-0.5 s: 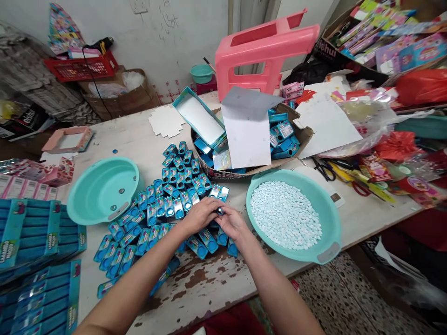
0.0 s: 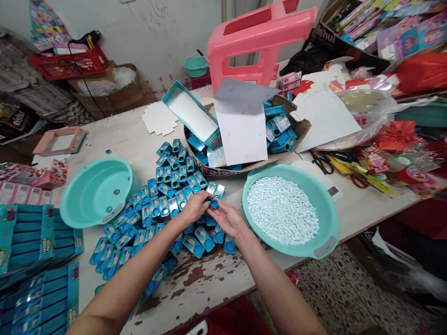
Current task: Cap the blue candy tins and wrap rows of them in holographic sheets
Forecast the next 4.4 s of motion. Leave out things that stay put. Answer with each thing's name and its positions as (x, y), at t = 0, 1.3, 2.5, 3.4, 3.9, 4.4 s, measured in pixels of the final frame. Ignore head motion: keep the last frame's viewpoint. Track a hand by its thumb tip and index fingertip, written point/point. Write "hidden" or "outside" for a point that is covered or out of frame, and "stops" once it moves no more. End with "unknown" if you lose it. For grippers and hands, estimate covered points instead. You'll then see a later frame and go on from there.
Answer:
handful of blue caps: (214, 205) (205, 282) outside outside outside hidden
left hand: (207, 201)/(214, 199) (203, 272)/(203, 274) outside outside outside outside
right hand: (217, 202)/(215, 197) (207, 283)/(202, 267) outside outside outside outside

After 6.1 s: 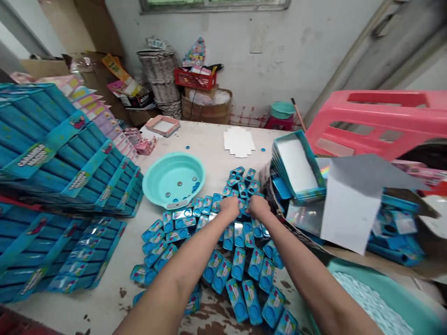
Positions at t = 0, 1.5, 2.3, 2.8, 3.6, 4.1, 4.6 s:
handful of blue caps: hidden hidden (233, 225) (243, 224) (248, 228) hidden hidden
left hand: (240, 215)/(237, 205) (201, 187)/(197, 187) (224, 196)/(223, 192) (235, 201)/(237, 192) (239, 193)/(240, 187) (234, 203)/(235, 197) (233, 201)/(232, 197)
right hand: (247, 212)/(248, 205) (233, 198)/(228, 200) (234, 223)/(235, 221) (253, 217)/(246, 214) (251, 230)/(251, 226) (248, 225)/(250, 222) (242, 192)/(246, 189)

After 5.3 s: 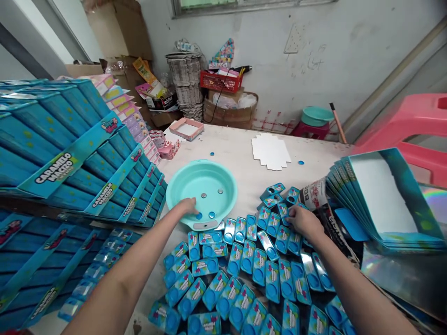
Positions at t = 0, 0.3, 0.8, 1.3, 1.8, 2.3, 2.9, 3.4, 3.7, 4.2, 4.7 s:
handful of blue caps: hidden hidden hidden hidden (280, 243) (316, 278) (361, 323) (373, 326) (383, 326) (374, 309) (386, 315)
left hand: (198, 214)/(196, 204) (215, 212)/(212, 206) (210, 216)/(206, 217) (217, 211)/(210, 213) (277, 237)/(289, 237) (311, 263)/(314, 265) (371, 315)/(370, 315) (318, 240)/(313, 233) (318, 241)/(315, 226) (330, 242)/(321, 235) (305, 217)/(300, 203)
right hand: (287, 217)/(290, 217) (268, 209)/(273, 211) (251, 217)/(253, 219) (244, 222)/(246, 224) (288, 229)/(285, 229) (324, 261)/(320, 262) (359, 297)/(362, 302) (376, 313)/(369, 310) (381, 309)/(372, 299) (376, 294)/(362, 282) (397, 298)/(367, 280)

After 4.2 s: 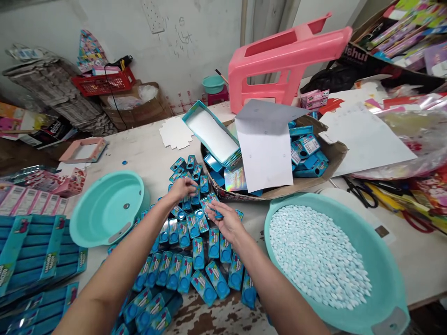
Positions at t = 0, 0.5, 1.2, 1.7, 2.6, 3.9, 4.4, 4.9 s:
handful of blue caps: (217, 214) (221, 213) (202, 217) (206, 213) (193, 201) hidden hidden hidden
round cap with silver underside: (142, 194) (142, 194) (142, 194) (142, 194) (142, 194) hidden (134, 190) (131, 211)
round cap with silver underside: (126, 206) (126, 206) (126, 206) (126, 206) (126, 206) (126, 206) (126, 206) (132, 215)
left hand: (201, 188)/(198, 186) (198, 178)/(194, 170) (175, 174)/(174, 171) (181, 175)/(179, 169) (192, 200)/(193, 203) (136, 184)/(140, 181) (131, 194)/(133, 189) (129, 211)/(132, 209)
right hand: (213, 205)/(213, 202) (221, 200)/(216, 199) (204, 202)/(200, 207) (205, 202)/(206, 204) (196, 194)/(193, 195) (204, 222)/(211, 216) unknown

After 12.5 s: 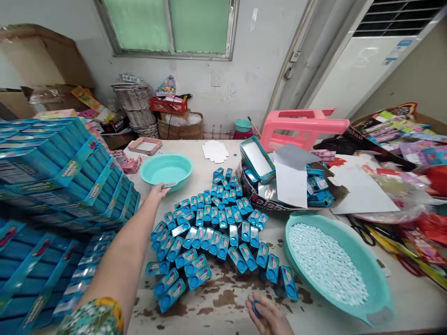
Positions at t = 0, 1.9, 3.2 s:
right hand: (254, 299)/(254, 296) (294, 332)/(291, 327) (354, 281)/(340, 275)

